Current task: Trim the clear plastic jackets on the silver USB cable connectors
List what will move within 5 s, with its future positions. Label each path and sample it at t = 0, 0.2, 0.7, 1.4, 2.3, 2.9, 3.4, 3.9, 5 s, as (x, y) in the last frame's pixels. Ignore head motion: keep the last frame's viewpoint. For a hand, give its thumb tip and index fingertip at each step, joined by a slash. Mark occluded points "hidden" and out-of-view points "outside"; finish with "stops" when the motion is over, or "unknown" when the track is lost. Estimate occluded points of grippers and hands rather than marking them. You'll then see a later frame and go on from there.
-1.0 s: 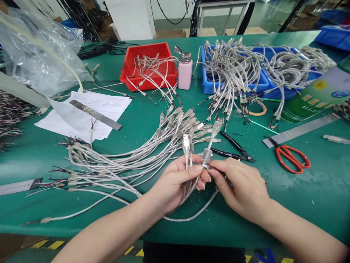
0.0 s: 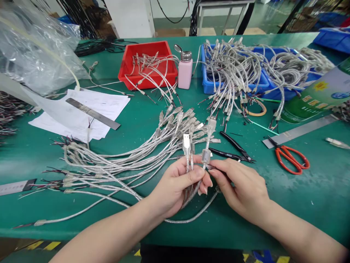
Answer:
narrow steel knife blade: (209, 168) (211, 166) (209, 171) (209, 170) (235, 164) (248, 155) (240, 153) (214, 172) (216, 170)
silver USB cable: (206, 157) (207, 157) (204, 159) (205, 161) (210, 164) (216, 176) (221, 186) stops
silver USB cable: (188, 159) (189, 158) (183, 159) (185, 160) (190, 162) (223, 170) (220, 167) (207, 157) (206, 155)
silver USB cable: (192, 160) (193, 160) (189, 161) (190, 162) (195, 163) (211, 178) (200, 172) (192, 163) (193, 164)
left hand: (204, 167)/(207, 162) (206, 168)/(207, 164) (209, 177)/(202, 163) (212, 180)/(202, 165) (216, 180)/(210, 168) (220, 185)/(232, 192) (218, 188)/(216, 176) (210, 177)/(207, 164) (206, 170)/(209, 166)
right hand: (212, 172)/(209, 166) (213, 170)/(211, 164) (213, 178)/(208, 169) (212, 175)/(208, 169) (233, 168)/(228, 162) (233, 155)/(223, 158) (233, 155)/(219, 152) (215, 177)/(209, 167) (218, 176)/(212, 166)

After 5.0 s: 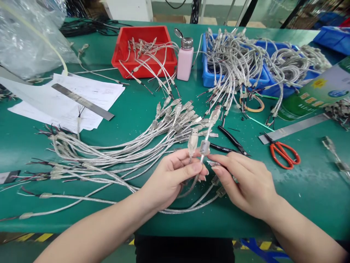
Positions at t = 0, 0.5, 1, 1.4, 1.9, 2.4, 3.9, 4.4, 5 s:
narrow steel knife blade: (214, 164) (208, 164) (207, 164) (209, 162) (209, 162) (211, 160) (236, 159) (234, 170) (234, 161)
silver USB cable: (205, 148) (202, 148) (204, 149) (205, 149) (205, 149) (207, 150) (207, 150) (212, 155) (209, 152)
left hand: (204, 164)/(207, 159) (200, 163)/(210, 151) (201, 165)/(212, 152) (202, 164)/(213, 153) (202, 164)/(214, 154) (204, 165)/(214, 153) (202, 165)/(210, 153) (210, 170)/(210, 154) (205, 165)/(210, 155)
right hand: (215, 170)/(209, 160) (211, 169)/(205, 163) (210, 167)/(207, 163) (211, 165)/(209, 164) (210, 164)/(209, 163) (212, 163)/(212, 164) (226, 164)/(222, 162) (216, 169)/(211, 174) (220, 161)/(216, 167)

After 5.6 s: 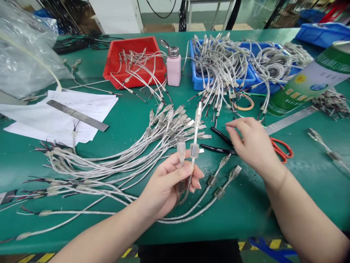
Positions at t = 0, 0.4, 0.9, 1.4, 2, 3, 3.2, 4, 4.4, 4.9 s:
black flush cutters: (223, 144) (212, 136) (201, 164) (202, 163) (211, 147) (211, 155) (205, 168) (227, 154) (208, 159) (210, 153)
narrow steel knife blade: (233, 152) (238, 147) (243, 141) stops
silver USB cable: (195, 151) (190, 150) (199, 157) (203, 161) (205, 163) (206, 166) (205, 162) (208, 167) (205, 166) (205, 164)
silver USB cable: (182, 161) (178, 159) (180, 161) (181, 162) (192, 163) (193, 166) (188, 167) (193, 168) (189, 167) (193, 164)
left hand: (193, 164)/(198, 154) (192, 161)/(195, 154) (198, 167)/(197, 158) (198, 168)/(198, 162) (203, 172)/(204, 176) (207, 177)/(201, 175) (206, 176)/(197, 173) (209, 178)/(202, 175) (206, 176)/(196, 176) (204, 172)/(201, 173)
right hand: (226, 131)/(226, 126) (215, 140)/(214, 138) (205, 167)/(196, 148) (207, 164)/(198, 153) (214, 152)/(207, 158) (213, 164)/(203, 166) (208, 175)/(197, 167) (215, 153)/(214, 158) (209, 167)/(206, 173) (213, 155)/(213, 171)

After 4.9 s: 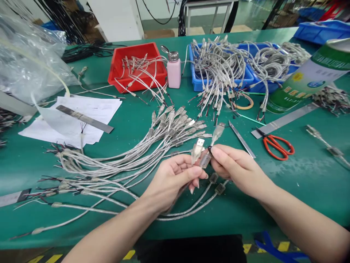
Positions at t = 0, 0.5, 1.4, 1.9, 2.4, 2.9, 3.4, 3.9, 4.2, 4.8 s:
black flush cutters: (211, 150) (228, 149) (208, 150) (224, 148) (209, 152) (209, 148) (250, 131) (237, 144) (232, 149) (207, 156)
silver USB cable: (206, 160) (209, 162) (205, 161) (206, 161) (204, 158) (205, 159) (216, 164) stops
silver USB cable: (194, 160) (195, 161) (194, 161) (192, 160) (191, 159) (194, 158) (198, 163) (210, 165) (212, 163) (205, 162)
left hand: (205, 167)/(202, 169) (208, 171)/(204, 167) (204, 168)/(202, 172) (203, 166)/(205, 165) (202, 165)/(201, 171) (202, 165)/(207, 170) (204, 168)/(210, 165) (206, 171)/(207, 162) (211, 175)/(209, 165) (204, 170)/(203, 167)
right hand: (213, 151)/(214, 166) (215, 148)/(217, 156) (207, 158)/(211, 167) (213, 148)/(213, 154) (211, 155)/(206, 160) (213, 152)/(211, 166) (235, 131)/(233, 119) (227, 139)/(225, 146) (229, 132)/(229, 145) (207, 160)/(204, 165)

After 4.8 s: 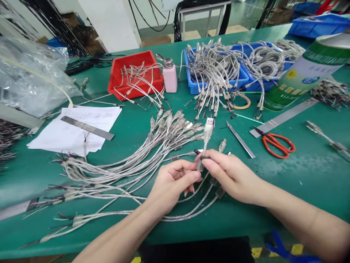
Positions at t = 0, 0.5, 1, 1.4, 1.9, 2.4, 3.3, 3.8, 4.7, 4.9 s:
black flush cutters: (202, 159) (199, 165) (203, 162) (219, 148) (206, 158) (217, 148) (222, 148) (227, 139) (216, 133) (216, 133)
narrow steel knife blade: (241, 140) (241, 140) (241, 140) (241, 140) (241, 140) (241, 140) (241, 140) (243, 135) (246, 130) (229, 126)
silver USB cable: (201, 164) (200, 161) (204, 160) (205, 164) (200, 164) (204, 166) (206, 164) (200, 156) (184, 150) (184, 149)
left hand: (201, 173)/(200, 170) (197, 171)/(196, 169) (199, 172)/(198, 171) (201, 170)/(205, 170) (202, 172)/(200, 169) (203, 174)/(209, 169) (205, 184)/(200, 175) (200, 173)/(197, 163) (187, 164)/(188, 161) (189, 164)/(189, 158)
right hand: (203, 162)/(200, 168) (201, 168)/(195, 167) (203, 166)/(197, 165) (212, 148)/(205, 153) (207, 159)/(199, 161) (208, 151)/(205, 157) (213, 150)/(204, 152) (212, 143)/(209, 136) (245, 118)/(241, 113) (227, 135)/(217, 122)

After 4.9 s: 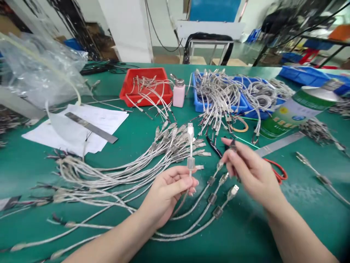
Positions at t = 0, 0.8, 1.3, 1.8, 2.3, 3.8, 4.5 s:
narrow steel knife blade: (233, 148) (199, 181) (201, 179) (201, 177) (201, 178) (208, 172) (215, 173)
silver USB cable: (191, 163) (195, 169) (195, 170) (196, 169) (194, 168) (198, 168) (199, 170)
left hand: (194, 179)/(194, 173) (197, 183)/(193, 173) (198, 185)/(192, 174) (199, 184)/(193, 174) (198, 182)/(193, 172) (196, 182)/(199, 171) (199, 183)/(198, 171)
right hand: (230, 155)/(222, 142) (205, 187)/(197, 175) (205, 185)/(199, 173) (205, 181)/(201, 173) (203, 183)/(199, 174) (209, 178)/(206, 173) (213, 177)/(207, 171)

